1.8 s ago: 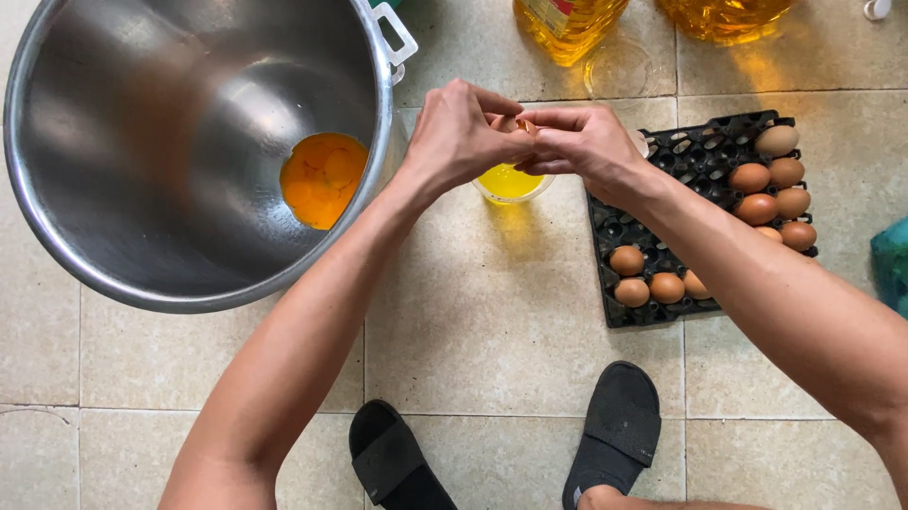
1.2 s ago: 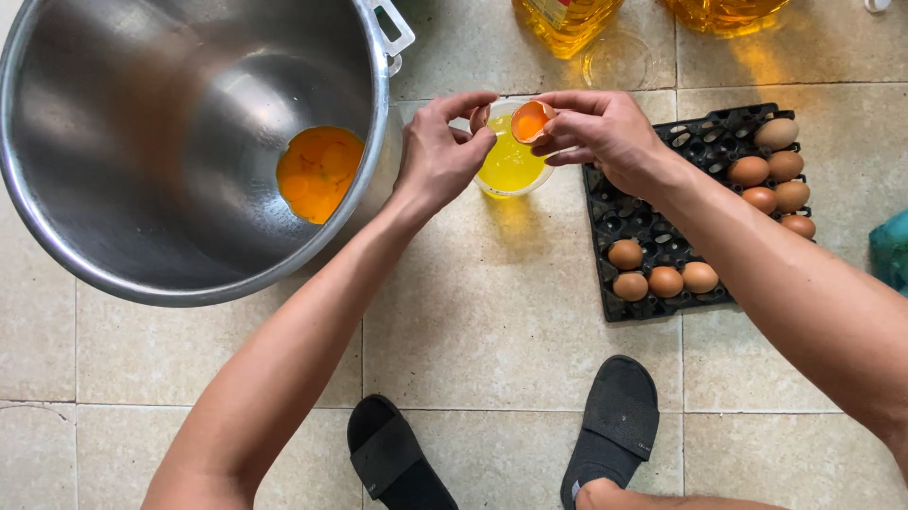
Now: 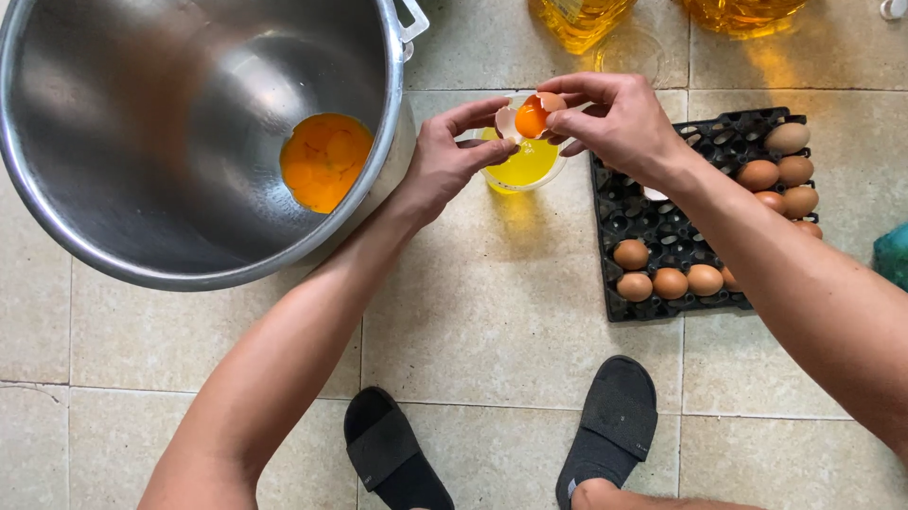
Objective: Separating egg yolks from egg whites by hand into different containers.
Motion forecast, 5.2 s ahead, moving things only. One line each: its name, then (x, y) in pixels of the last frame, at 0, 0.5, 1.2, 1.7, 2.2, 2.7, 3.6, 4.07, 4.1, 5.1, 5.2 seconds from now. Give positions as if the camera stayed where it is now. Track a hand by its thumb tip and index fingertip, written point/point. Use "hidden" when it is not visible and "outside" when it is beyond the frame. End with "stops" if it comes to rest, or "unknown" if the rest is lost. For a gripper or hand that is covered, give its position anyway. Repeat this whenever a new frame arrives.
brown egg / larger shell half: (542, 113) (529, 105) (535, 115) (528, 119) (533, 112) (540, 93) (527, 81) outside outside (296, 50) (401, 145)
small eggshell half: (508, 123) (517, 120) (515, 116) (502, 108) (513, 120) (502, 120) (513, 94) (394, 21) (373, 25) (345, 11) (416, 36)
left hand: (511, 144)/(507, 97) (510, 136)/(513, 94) (510, 135)/(510, 90) (503, 125)/(499, 77) (504, 131)/(512, 92) (496, 130)/(502, 90) (501, 107)/(509, 59) (383, 51)/outside (362, 52)/outside (351, 60)/outside (429, 77)/outside
right hand: (552, 116)/(538, 90) (541, 118)/(546, 75) (556, 116)/(548, 81) (560, 110)/(535, 94) (580, 95)/(552, 80) (604, 70)/(564, 50) (612, 44)/(565, 30) outside outside outside (543, 87)/outside

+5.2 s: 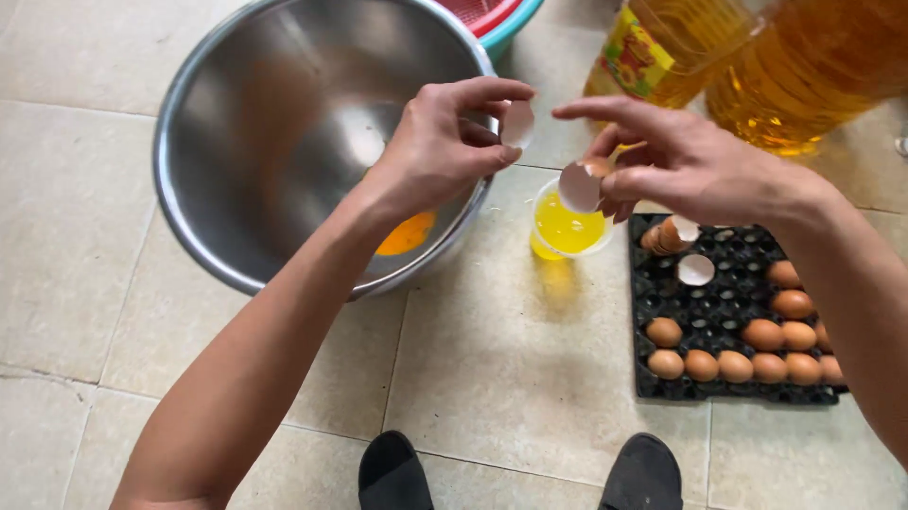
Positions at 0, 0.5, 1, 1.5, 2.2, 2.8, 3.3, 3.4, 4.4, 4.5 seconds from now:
brown egg / larger shell half: (585, 183) (652, 230) (670, 160) (751, 219) (732, 245) (732, 245) (732, 245) (732, 245) hidden hidden
small eggshell half: (516, 123) (571, 181) (570, 189) hidden hidden hidden hidden hidden hidden hidden
pale brown egg / larger shell half: (786, 237) (786, 237) (786, 237) (786, 237) (804, 222) (526, 119) (558, 108) (571, 123) (596, 178) (594, 177)
left hand: (522, 152)/(536, 92) (573, 178)/(595, 165) (563, 203)/(574, 169) (601, 228)/(618, 195) (586, 199)/(607, 173) (480, 129)/(486, 108) (534, 157)/(541, 88) (560, 157)/(576, 94) (611, 206)/(604, 167) (599, 193)/(598, 164)
right hand: (606, 170)/(559, 101) (594, 243)/(572, 184) (627, 183)/(614, 150) (708, 242)/(724, 208) (783, 227)/(801, 212) (523, 152)/(524, 96) (553, 138)/(563, 77) (593, 127)/(586, 89) (599, 189)/(583, 173) (600, 186)/(584, 173)

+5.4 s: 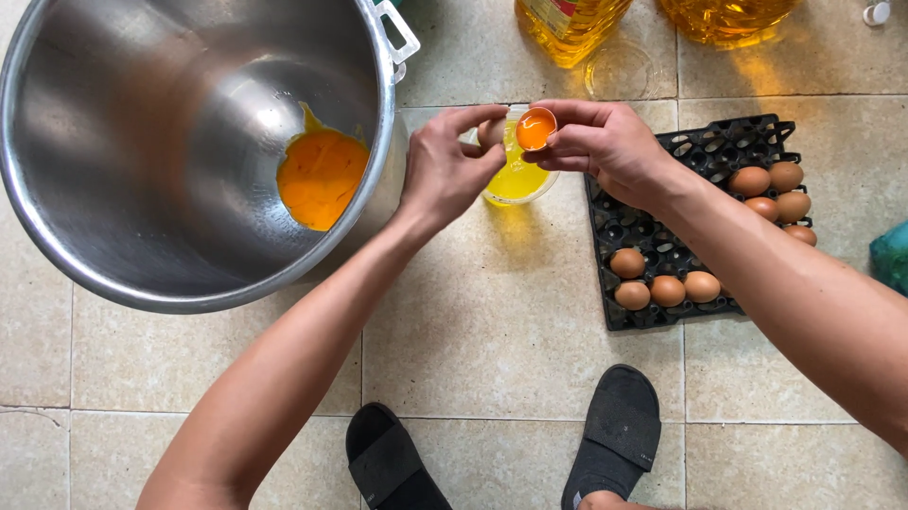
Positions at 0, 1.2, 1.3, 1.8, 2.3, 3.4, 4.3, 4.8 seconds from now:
pale brown egg / larger shell half: (535, 129) (547, 107) (552, 105) (537, 123) (541, 116) (537, 158) (547, 180) (544, 166)
small pale eggshell half: (491, 132) (505, 129) (506, 129) (502, 122) (490, 129) (502, 117) (503, 101) (346, 87)
left hand: (501, 143)/(506, 108) (494, 134)/(501, 107) (493, 133)/(499, 104) (513, 132)/(507, 100) (496, 143)/(489, 111) (485, 121)/(496, 92) (485, 109)/(495, 74) (311, 90)/(339, 45)
right hand: (555, 135)/(533, 110) (547, 126)/(536, 85) (551, 123)/(544, 80) (552, 134)/(535, 105) (561, 125)/(543, 97) (535, 163)/(535, 61) (543, 181)/(530, 101) (547, 163)/(535, 94)

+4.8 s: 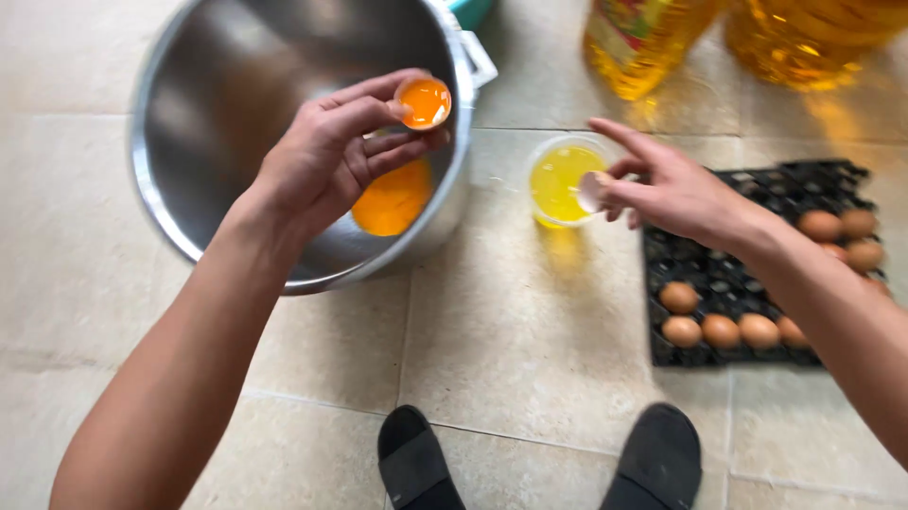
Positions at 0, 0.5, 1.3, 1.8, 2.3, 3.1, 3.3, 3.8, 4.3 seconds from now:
pale brown egg / larger shell half: (593, 191) (600, 123) (779, 148) (757, 227) (757, 227) (757, 227) (757, 227) (757, 227) hidden
brown egg / larger shell half: (678, 296) (678, 296) (678, 296) (678, 296) (745, 282) (476, 120) (473, 115) (551, 93) (643, 133)
left hand: (395, 102)/(422, 68) (372, 145)/(387, 124) (460, 75)/(484, 36) (463, 56)/(477, 20) (463, 72)/(480, 42) (473, 123)/(485, 101) (483, 138)/(484, 98) (571, 136)/(590, 59) (615, 168)/(618, 120)
right hand: (596, 190)/(590, 125) (618, 147)/(604, 102) (762, 170)/(791, 122) (812, 212)/(829, 202) (697, 287)/(714, 274) (516, 143)/(509, 88) (530, 127)/(530, 74) (620, 101)/(603, 64) (615, 159)/(605, 121)

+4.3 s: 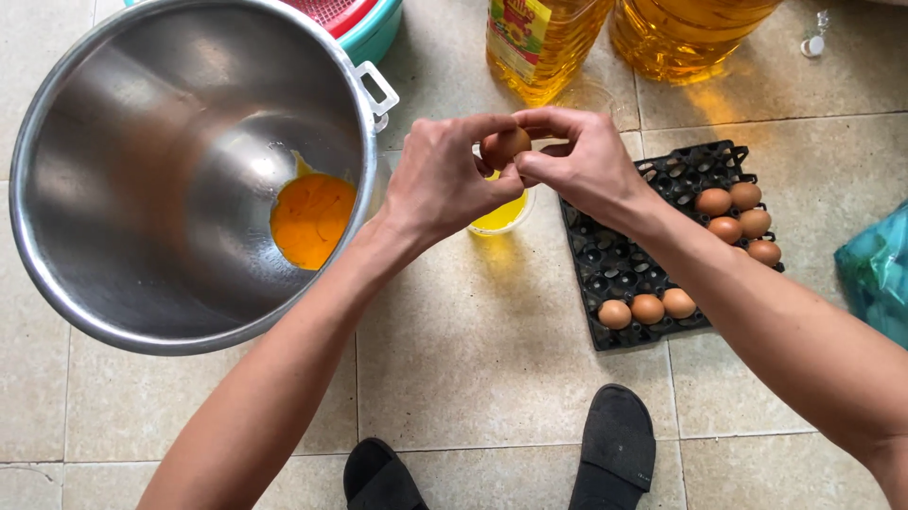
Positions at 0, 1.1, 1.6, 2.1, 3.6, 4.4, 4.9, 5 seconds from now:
brown egg / larger shell half: (505, 146) (511, 159) (509, 149) (515, 152) (515, 148) (512, 145) (528, 135) (537, 132)
small brown eggshell half: hidden (469, 140) (492, 166) (490, 161) (474, 153) (491, 156) stops
left hand: (521, 169)/(517, 122) (478, 150)/(474, 116) (481, 169)/(489, 145) (478, 159)/(484, 140) (481, 163)/(480, 132) (479, 154)/(486, 134) stops
right hand: (522, 159)/(509, 123) (530, 169)/(503, 140) (529, 156)/(508, 137) (523, 168)/(511, 130) (532, 164)/(523, 130) (511, 159)/(509, 123) (530, 151)/(524, 124) (538, 145)/(530, 116)

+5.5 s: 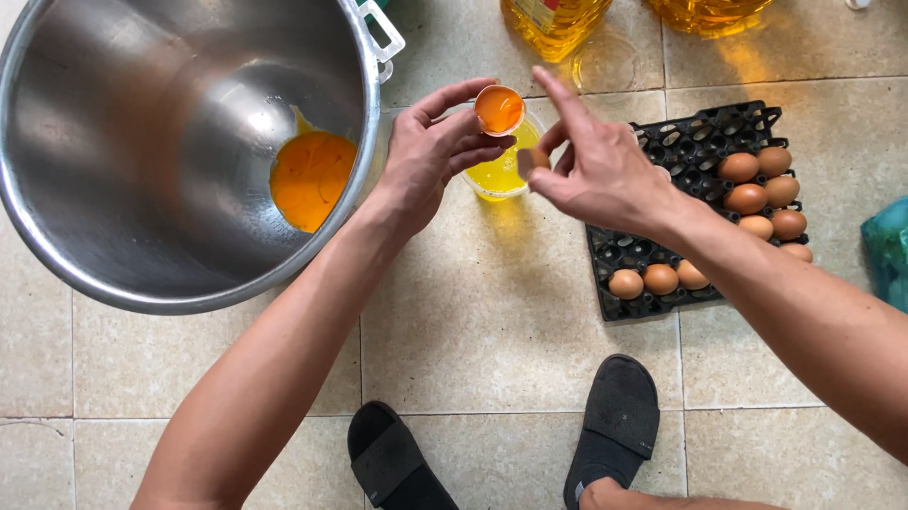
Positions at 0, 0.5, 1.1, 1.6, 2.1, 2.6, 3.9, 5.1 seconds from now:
brown egg / larger shell half: (533, 163) (550, 149) (581, 114) (485, 75) (617, 63) (697, 174) (697, 174) hidden
small brown eggshell half: (498, 111) (459, 44) (353, 88) (285, 116) hidden hidden hidden hidden
left hand: (480, 110)/(491, 80) (416, 60)/(444, 2) (309, 151)/(317, 135) (267, 134)/(270, 89) (488, 152)/(495, 46) (447, 106)/(467, 65) outside (546, 11)/outside
right hand: (535, 166)/(544, 64) (554, 158)/(559, 64) (585, 130)/(596, 26) (485, 116)/(481, 41) (612, 98)/(627, 23) (720, 155)/(738, 126) outside outside

